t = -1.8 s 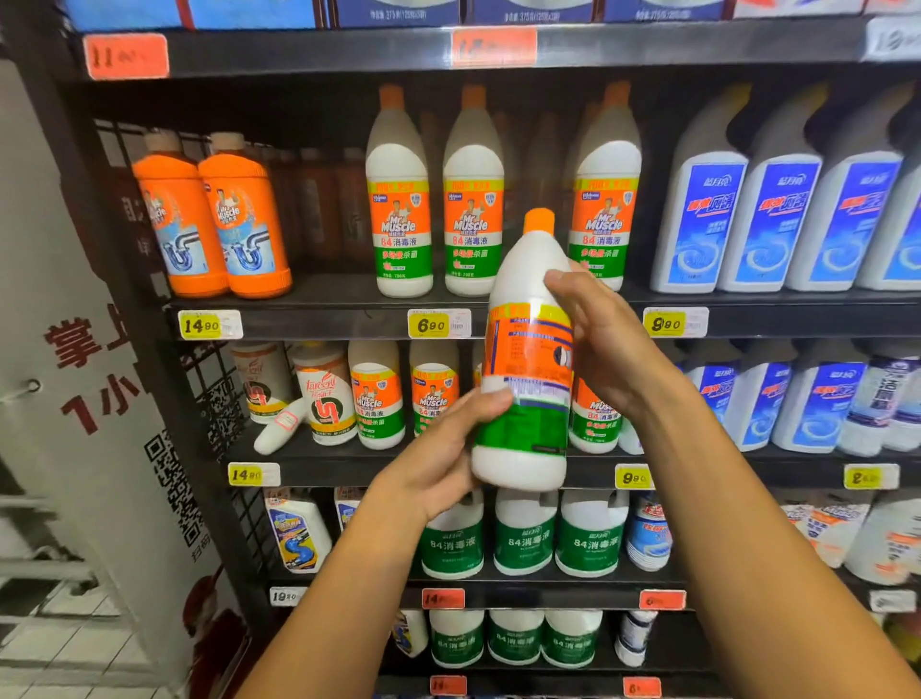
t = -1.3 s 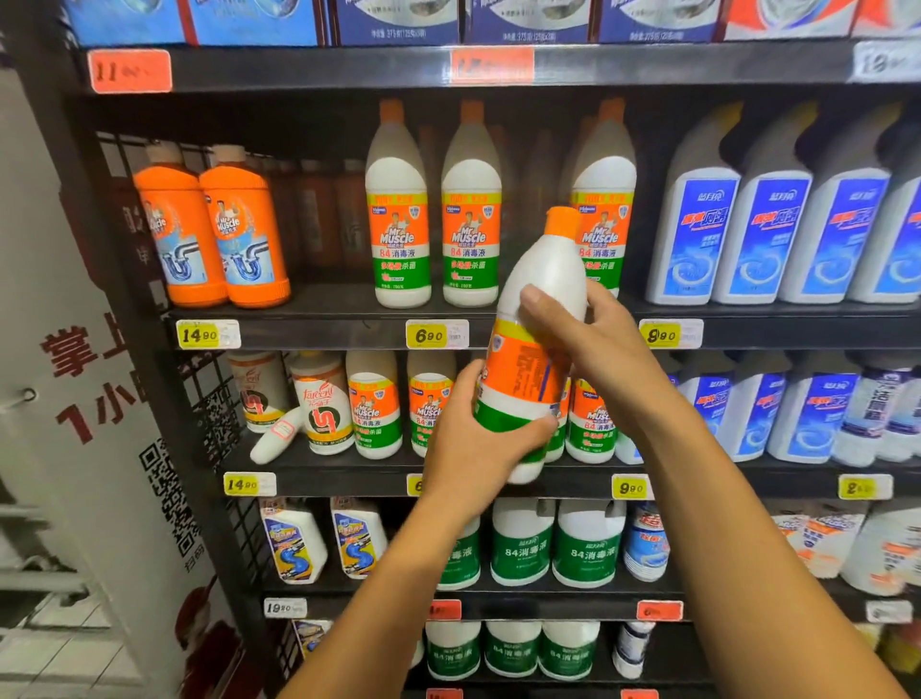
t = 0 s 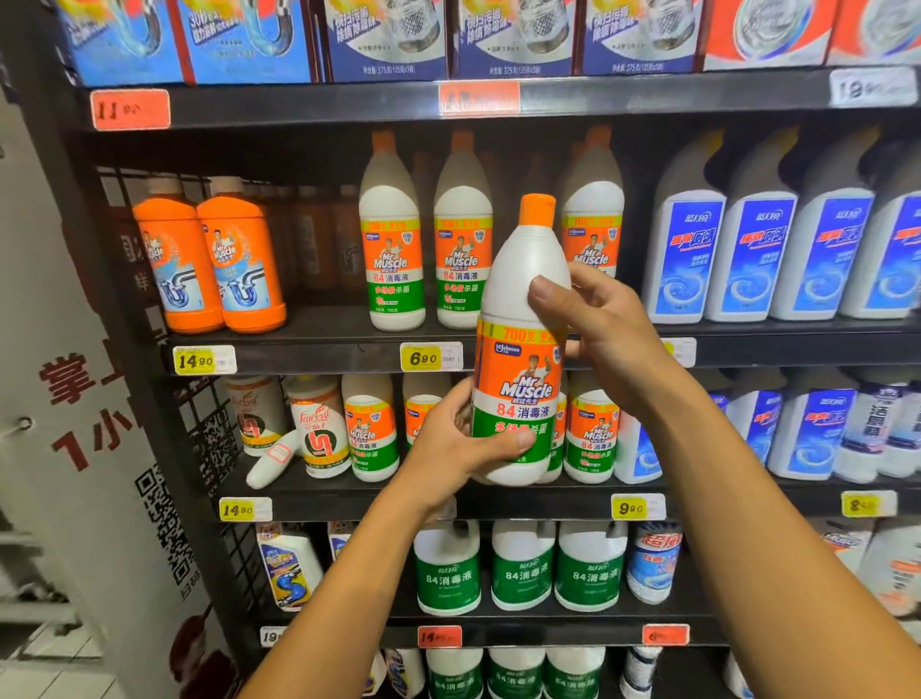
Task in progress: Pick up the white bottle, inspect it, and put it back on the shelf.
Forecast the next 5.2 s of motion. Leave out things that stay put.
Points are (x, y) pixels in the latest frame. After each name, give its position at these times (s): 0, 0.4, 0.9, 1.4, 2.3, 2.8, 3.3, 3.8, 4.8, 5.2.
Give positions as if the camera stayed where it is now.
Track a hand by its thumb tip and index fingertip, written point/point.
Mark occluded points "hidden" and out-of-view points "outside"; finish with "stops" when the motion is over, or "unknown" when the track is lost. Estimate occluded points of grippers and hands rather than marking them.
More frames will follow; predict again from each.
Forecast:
white Mr Muscle bottle with orange cap: (521, 346) (522, 330) (533, 289) (528, 240) stops
white Mr Muscle bottle with orange cap: (591, 228) (591, 228) (591, 228) (591, 228) (591, 228) (591, 228) (591, 228) (602, 230) (634, 440) (568, 489)
left hand: (533, 442)/(514, 385) (533, 420)/(516, 363) (546, 340)/(521, 296) (547, 283)/(522, 237) (544, 302)/(501, 256) (531, 305)/(497, 252) (561, 295)/(525, 248) (561, 312)/(560, 301) (629, 553)/(573, 465) (553, 565)/(535, 475)
right hand: (537, 282)/(528, 266) (531, 278)/(531, 247) (522, 231)/(538, 224) (519, 193)/(539, 184) (520, 222)/(551, 163) (535, 206)/(547, 170) (610, 191)/(640, 153) (587, 229)/(600, 222) (632, 470)/(626, 393) (552, 543)/(560, 429)

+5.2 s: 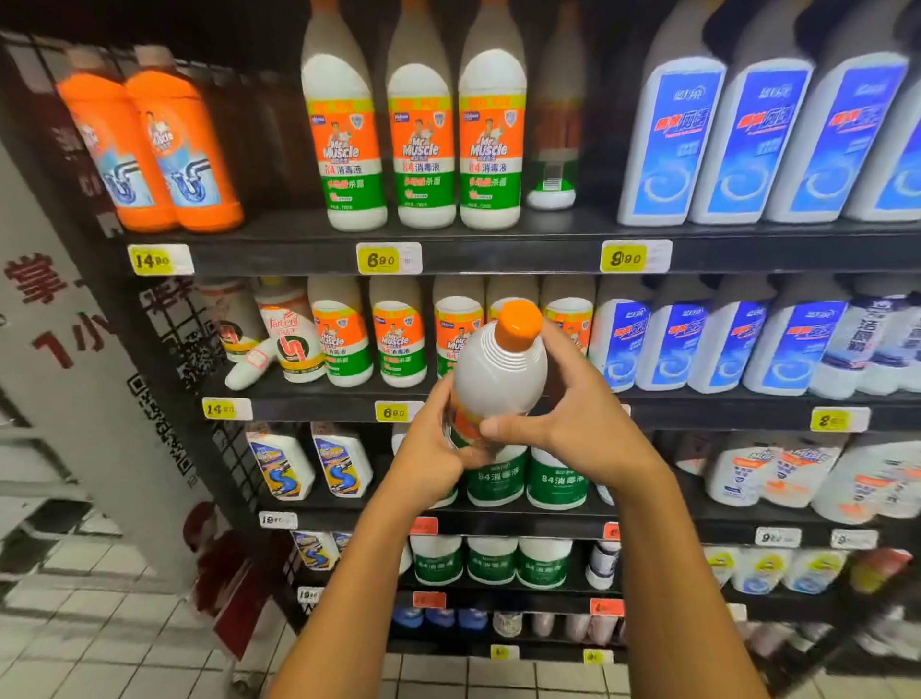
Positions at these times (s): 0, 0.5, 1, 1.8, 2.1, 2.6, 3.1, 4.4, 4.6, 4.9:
white Mr Muscle bottle with orange cap: (497, 383) (441, 409) (428, 427) (442, 427) (470, 424) (498, 411) (494, 391) (499, 371) (506, 365) (524, 313)
left hand: (492, 459)/(479, 375) (454, 474)/(440, 391) (440, 537)/(444, 450) (429, 471)/(459, 459) (451, 417)/(485, 428) (492, 436)/(502, 434) (505, 468)/(500, 415) (522, 464)/(556, 417) (511, 460)/(535, 402) (539, 423)/(523, 361)
right hand: (476, 433)/(493, 325) (416, 459)/(434, 341) (432, 389)/(457, 332) (474, 350)/(477, 349) (497, 346)/(482, 360) (512, 341)/(508, 337) (497, 341)/(500, 301) (506, 287)/(483, 254) (510, 274)/(498, 223) (499, 237)/(526, 180)

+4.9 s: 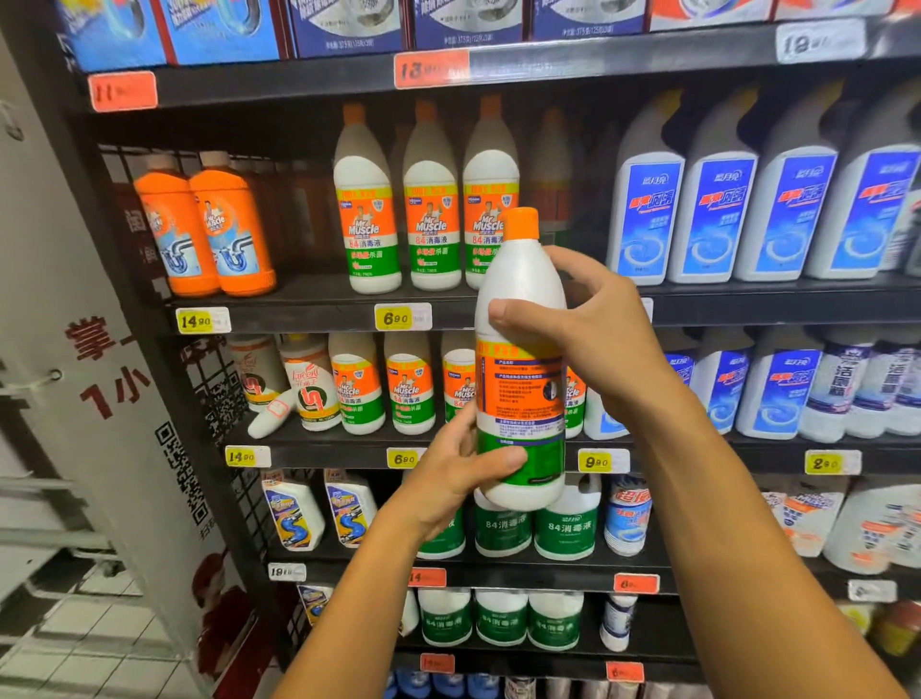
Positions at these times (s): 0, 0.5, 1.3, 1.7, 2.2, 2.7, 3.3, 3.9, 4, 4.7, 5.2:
white Mr Muscle bottle with orange cap: (520, 363) (522, 356) (534, 319) (560, 299) (564, 204) (563, 205) (558, 198) (547, 200) stops
white angled-neck bottle with blue label: (645, 196) (645, 196) (645, 196) (645, 196) (645, 196) (645, 196) (645, 196) (645, 196) (645, 196) (641, 206) (674, 253)
left hand: (536, 457)/(523, 405) (506, 452)/(545, 416) (553, 413)/(524, 359) (587, 362)/(559, 334) (576, 252)/(561, 232) (571, 257)/(542, 211) (563, 260)/(534, 206) (555, 268)/(531, 223) (574, 260)/(551, 218) (648, 253)/(621, 233) (675, 298)/(654, 285)
right hand: (497, 303)/(518, 260) (537, 292)/(510, 246) (528, 269)/(539, 229) (556, 261)/(563, 228) (554, 171)/(576, 161) (552, 188)/(586, 154) (551, 228)/(566, 193) (554, 224)/(571, 191) (568, 222)/(581, 188) (699, 221)/(701, 204) (696, 207)/(691, 217)

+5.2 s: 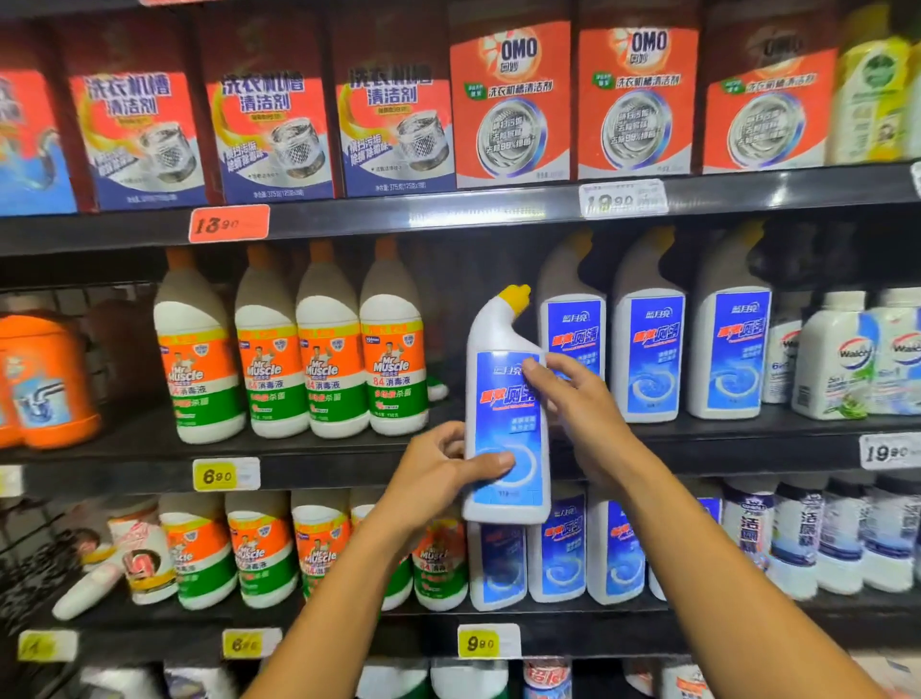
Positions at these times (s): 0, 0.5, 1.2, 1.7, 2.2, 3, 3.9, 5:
white angled-neck bottle with blue label: (507, 411) (502, 547) outside outside outside outside outside outside
left hand: (508, 467)/(494, 445) (506, 629)/(487, 565) outside outside outside outside outside outside
right hand: (524, 360)/(525, 369) (512, 521)/(499, 498) (416, 645)/(401, 627) (366, 682)/(362, 657) outside/(317, 679) (419, 678)/(442, 619) (447, 663)/(421, 652) outside/(400, 659)

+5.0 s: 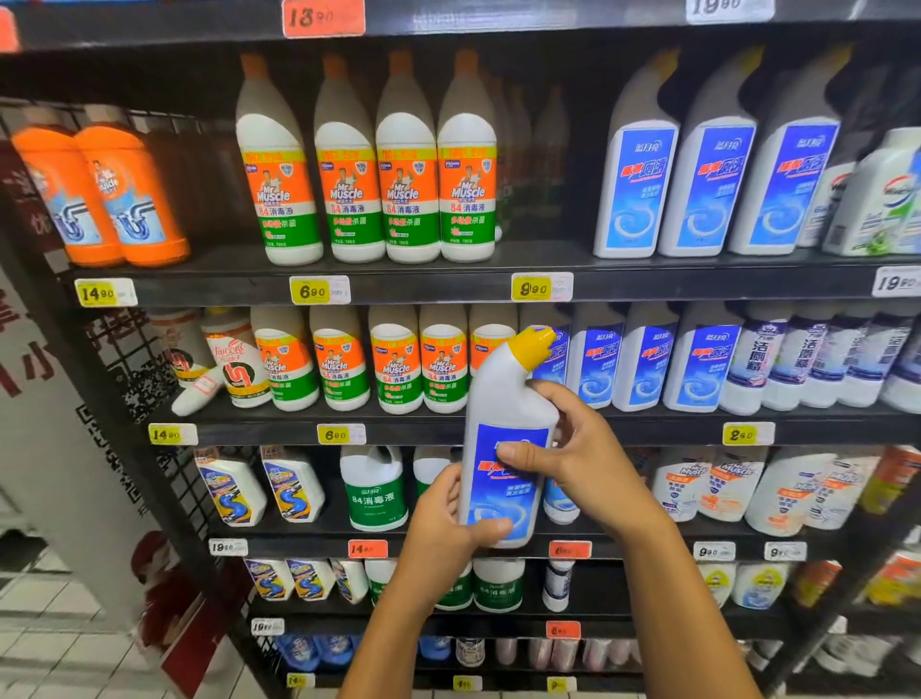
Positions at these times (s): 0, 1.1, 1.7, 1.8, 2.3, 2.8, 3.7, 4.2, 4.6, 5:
white angled-neck bottle with blue label: (508, 447) (535, 416) (524, 410) (520, 411) (529, 404) (538, 404) (519, 376) (520, 353) (533, 352) (532, 344)
left hand: (509, 535)/(492, 480) (508, 497)/(489, 433) (534, 442)/(473, 373) (552, 454)/(477, 362) (511, 449)/(473, 384) (523, 502)/(503, 445) (499, 452)/(543, 450) (497, 406)/(495, 392) (557, 443)/(528, 377) (536, 428)/(519, 372)
right hand: (499, 453)/(508, 395) (531, 429)/(558, 368) (570, 388)/(530, 386) (564, 389)/(520, 388) (577, 378)/(547, 372) (549, 377)/(558, 353) (524, 349)/(543, 322) (570, 322)/(540, 324) (554, 348)/(523, 335) (551, 341)/(539, 324)

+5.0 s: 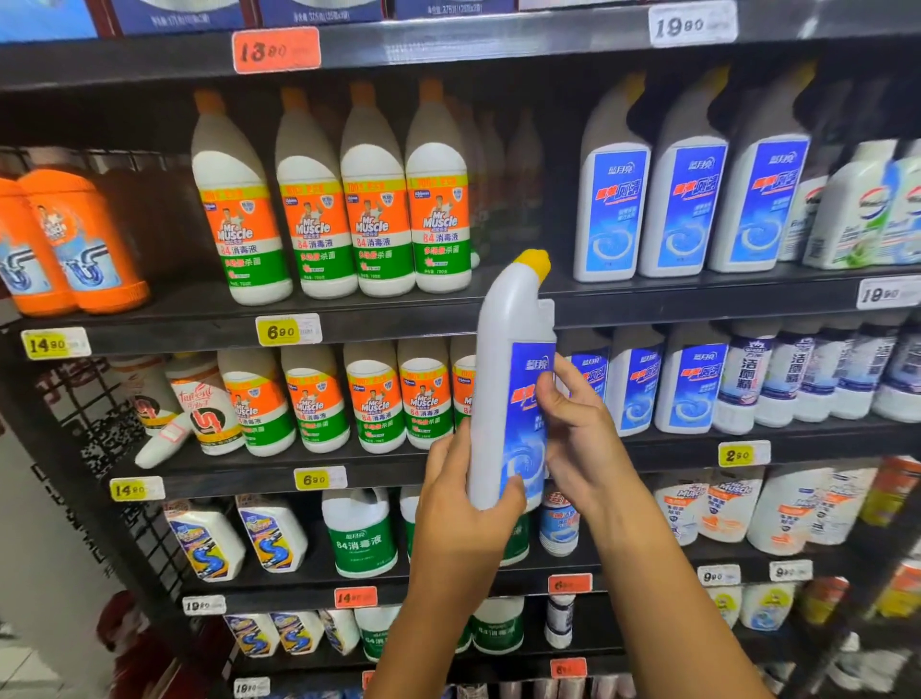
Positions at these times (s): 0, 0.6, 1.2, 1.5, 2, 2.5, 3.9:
white angled-neck bottle with blue label: (512, 386) (543, 325) (537, 183) (529, 195) (532, 197) stops
white angled-neck bottle with blue label: (612, 187) (612, 187) (612, 187) (612, 187) (612, 187) (612, 192) (659, 249)
left hand: (522, 475)/(500, 415) (535, 402)/(507, 351) (530, 236)/(527, 186) (525, 256)/(510, 200) (525, 259)/(499, 203) (533, 257)/(509, 205) (680, 323)/(633, 289)
right hand: (533, 378)/(521, 358) (547, 310)/(561, 285) (543, 157)/(544, 169) (533, 183)/(536, 179) (559, 170)/(577, 146) (611, 166)/(624, 148) (671, 192)/(676, 171)

